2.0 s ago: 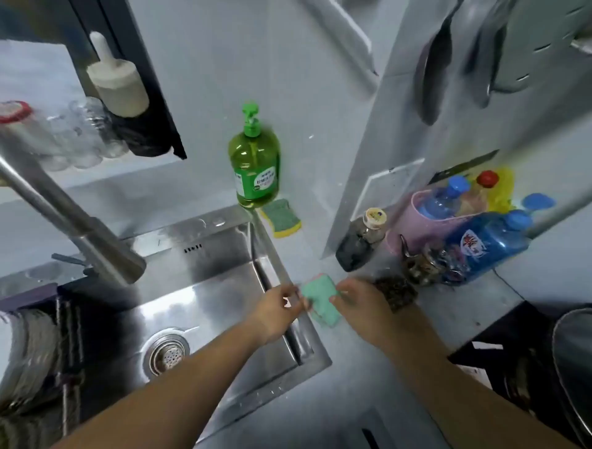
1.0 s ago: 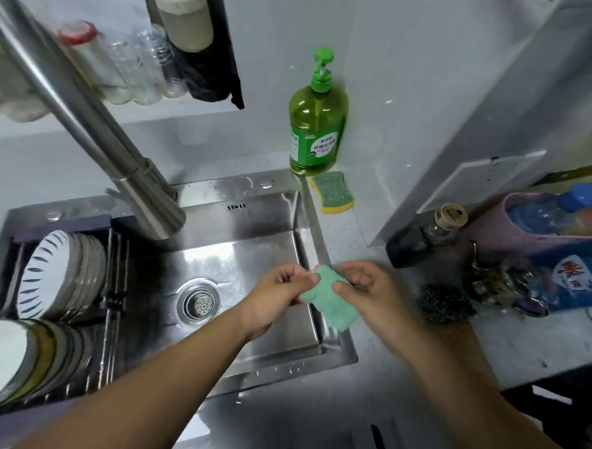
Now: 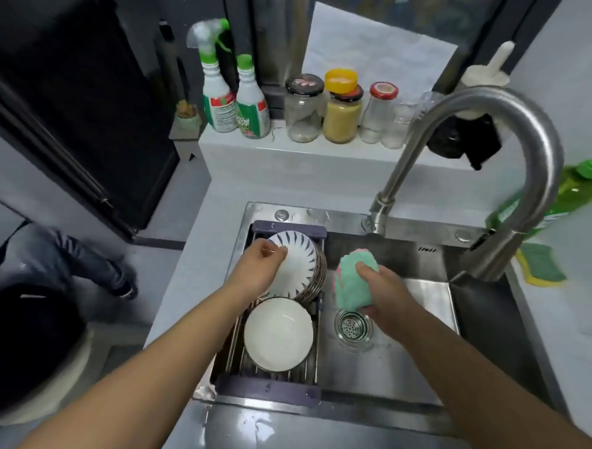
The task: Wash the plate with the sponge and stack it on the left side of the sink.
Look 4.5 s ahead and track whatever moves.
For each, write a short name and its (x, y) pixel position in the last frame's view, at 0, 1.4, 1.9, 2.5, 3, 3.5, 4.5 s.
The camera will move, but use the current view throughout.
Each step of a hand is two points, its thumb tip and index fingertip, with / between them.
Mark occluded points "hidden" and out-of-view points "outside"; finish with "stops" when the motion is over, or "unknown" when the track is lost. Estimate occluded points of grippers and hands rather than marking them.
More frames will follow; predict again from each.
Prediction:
green and pink sponge cloth: (354, 280) (326, 266) (324, 263) (323, 258) (322, 245) (356, 255) (497, 340)
white plate with blue petal rim: (289, 265) (287, 274) (287, 273) (288, 271) (287, 266) (308, 264) (390, 300)
left hand: (284, 244)/(281, 251) (282, 223)/(275, 252) (281, 226)/(278, 249) (278, 226)/(270, 247) (275, 219)/(273, 242) (278, 212)/(288, 228) (412, 264)/(411, 269)
right hand: (355, 264)/(352, 266) (311, 266)/(325, 267) (314, 263)/(324, 267) (315, 262)/(322, 265) (318, 253)/(324, 253) (343, 254)/(351, 256) (500, 331)/(494, 337)

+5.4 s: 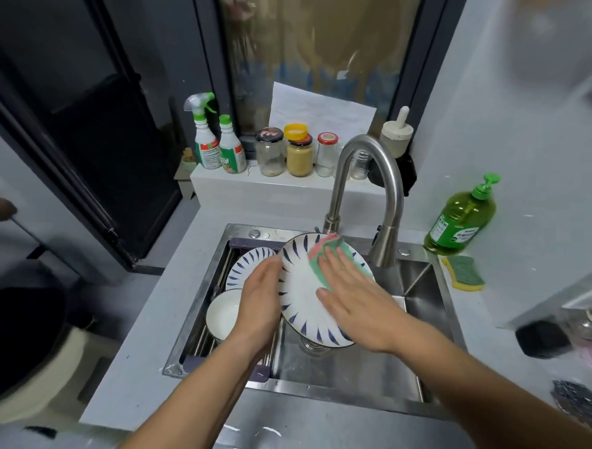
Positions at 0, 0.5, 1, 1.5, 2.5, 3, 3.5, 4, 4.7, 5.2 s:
green and pink sponge cloth: (333, 257) (341, 273) (313, 289) (344, 268) (378, 259) (324, 253) (337, 243) (361, 235) (382, 244) (363, 242)
white plate with blue petal rim: (322, 290) (313, 277) (339, 283) (307, 274) (342, 290) (343, 297) (329, 284) (328, 271) (336, 272) (339, 297)
left hand: (278, 262)/(295, 267) (269, 246)/(281, 264) (285, 248)/(308, 258) (263, 248)/(274, 267) (330, 276)/(314, 265) (328, 290)/(323, 272) (325, 283)/(314, 262) (310, 267)/(307, 252) (312, 269)/(321, 267) (320, 257)/(324, 257)
right hand: (320, 286)/(322, 250) (348, 306)/(332, 271) (307, 328)/(291, 283) (333, 302)/(333, 260) (359, 269)/(357, 249) (324, 273)/(311, 243) (350, 252)/(331, 235) (360, 252)/(366, 211) (361, 261)/(371, 221) (364, 261)/(351, 228)

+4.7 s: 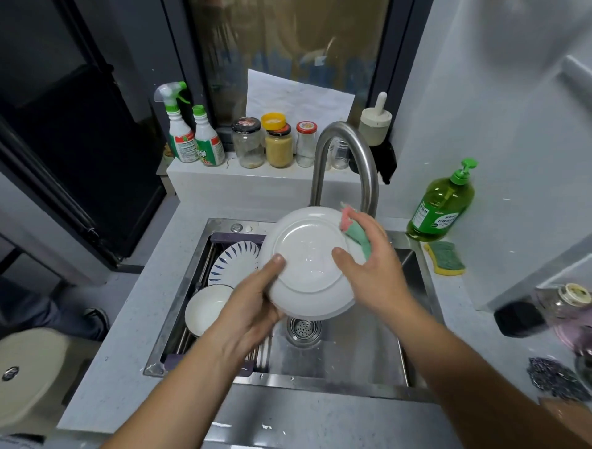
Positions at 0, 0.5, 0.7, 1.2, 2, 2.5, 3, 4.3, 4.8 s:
green and pink sponge cloth: (356, 233) (337, 232) (309, 276) (325, 256) (346, 242) (370, 234) (348, 229) (273, 215) (229, 222)
white plate with blue petal rim: (312, 263) (315, 288) (319, 275) (300, 262) (303, 267) (322, 249) (316, 275) (238, 227) (200, 218)
left hand: (287, 262)/(298, 259) (294, 249)/(300, 249) (291, 247)/(293, 244) (272, 245)/(281, 240) (264, 247)/(274, 246) (296, 264)/(299, 241) (303, 255)/(300, 246) (200, 204)/(222, 214) (173, 202)/(185, 206)
right hand: (336, 251)/(345, 210) (339, 251)/(325, 218) (298, 315)/(286, 270) (327, 284)/(316, 240) (334, 269)/(342, 222) (350, 252)/(366, 205) (337, 254)/(337, 209) (267, 220)/(263, 214) (224, 212)/(224, 212)

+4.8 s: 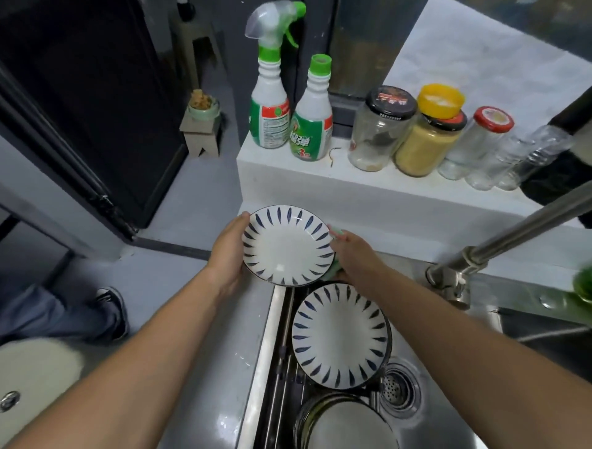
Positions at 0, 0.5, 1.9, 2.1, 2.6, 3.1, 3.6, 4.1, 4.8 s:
green and pink sponge cloth: (333, 259) (315, 246) (397, 328) (398, 327) (392, 323) (419, 325) (534, 406) outside outside
white plate with blue petal rim: (288, 245) (275, 237) stops
white plate with blue petal rim: (339, 335) (339, 335) (339, 334) (340, 336) (340, 335) (353, 326) (440, 365) outside outside
left hand: (250, 217)/(263, 221) (242, 209)/(253, 219) (335, 268)/(329, 286) (332, 268)/(337, 293) (330, 269)/(334, 298) (329, 252)/(330, 280) (386, 299)/(409, 316) outside outside
right hand: (329, 243)/(322, 237) (313, 233)/(302, 228) (368, 329)/(390, 334) (376, 332)/(393, 329) (383, 333)/(386, 320) (402, 328)/(406, 320) (505, 367)/(510, 373) outside outside

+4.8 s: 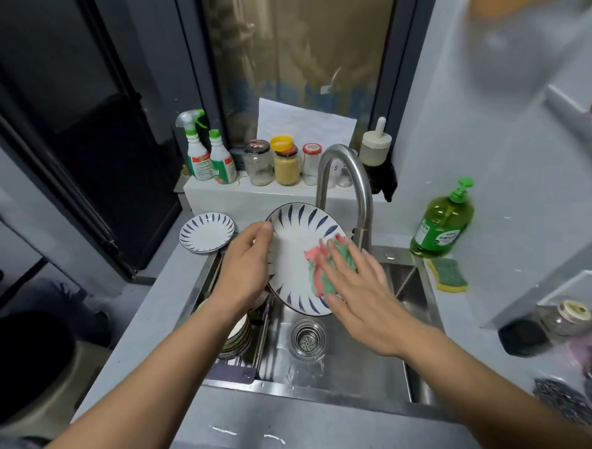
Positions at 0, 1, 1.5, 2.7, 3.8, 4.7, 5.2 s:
green and pink sponge cloth: (330, 267) (320, 259) (322, 261) (324, 258) (377, 199) (327, 221) (336, 221)
white plate with blue petal rim: (306, 259) (304, 240) (298, 243) (304, 247) (312, 255) (307, 256) (305, 244)
left hand: (268, 220)/(283, 237) (260, 208)/(275, 228) (256, 208)/(262, 238) (261, 224)/(278, 229) (275, 231)/(286, 239) (281, 234)/(283, 233) (268, 221)/(277, 224)
right hand: (328, 290)/(322, 249) (323, 286)/(304, 252) (317, 284)/(315, 247) (312, 291)/(306, 247) (392, 183)/(384, 173) (328, 209)/(318, 194) (340, 223)/(329, 197)

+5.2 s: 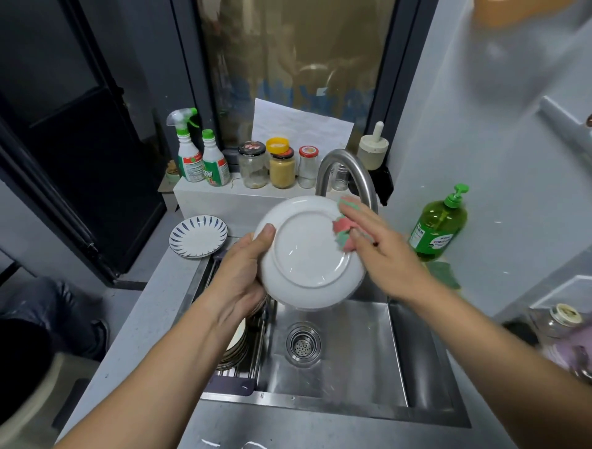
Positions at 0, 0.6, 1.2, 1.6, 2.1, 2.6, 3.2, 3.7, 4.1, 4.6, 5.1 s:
green and pink sponge cloth: (346, 230) (335, 225) (330, 241) (361, 230) (366, 230) (344, 227) (368, 213) (359, 232) (373, 222) (356, 251) (313, 268)
white plate with blue petal rim: (312, 252) (318, 246) (319, 241) (316, 237) (321, 240) (324, 272) (316, 246) (316, 238) (328, 257) (315, 255) (271, 261)
left hand: (275, 229)/(281, 231) (291, 228)/(304, 226) (286, 229)/(300, 223) (281, 225)/(293, 219) (288, 229)/(298, 224) (306, 248)/(313, 237) (294, 234)/(294, 227) (304, 237)/(303, 236) (300, 232)/(317, 231) (290, 237)/(303, 241) (238, 251)/(241, 242)
right hand: (350, 231)/(338, 204) (340, 238)/(334, 195) (333, 274)/(313, 238) (362, 234)/(365, 194) (345, 233)/(365, 199) (334, 242)/(319, 205) (362, 222)/(362, 191) (337, 242)/(346, 211) (363, 244)/(349, 213) (334, 284)/(327, 245) (310, 247)/(303, 241)

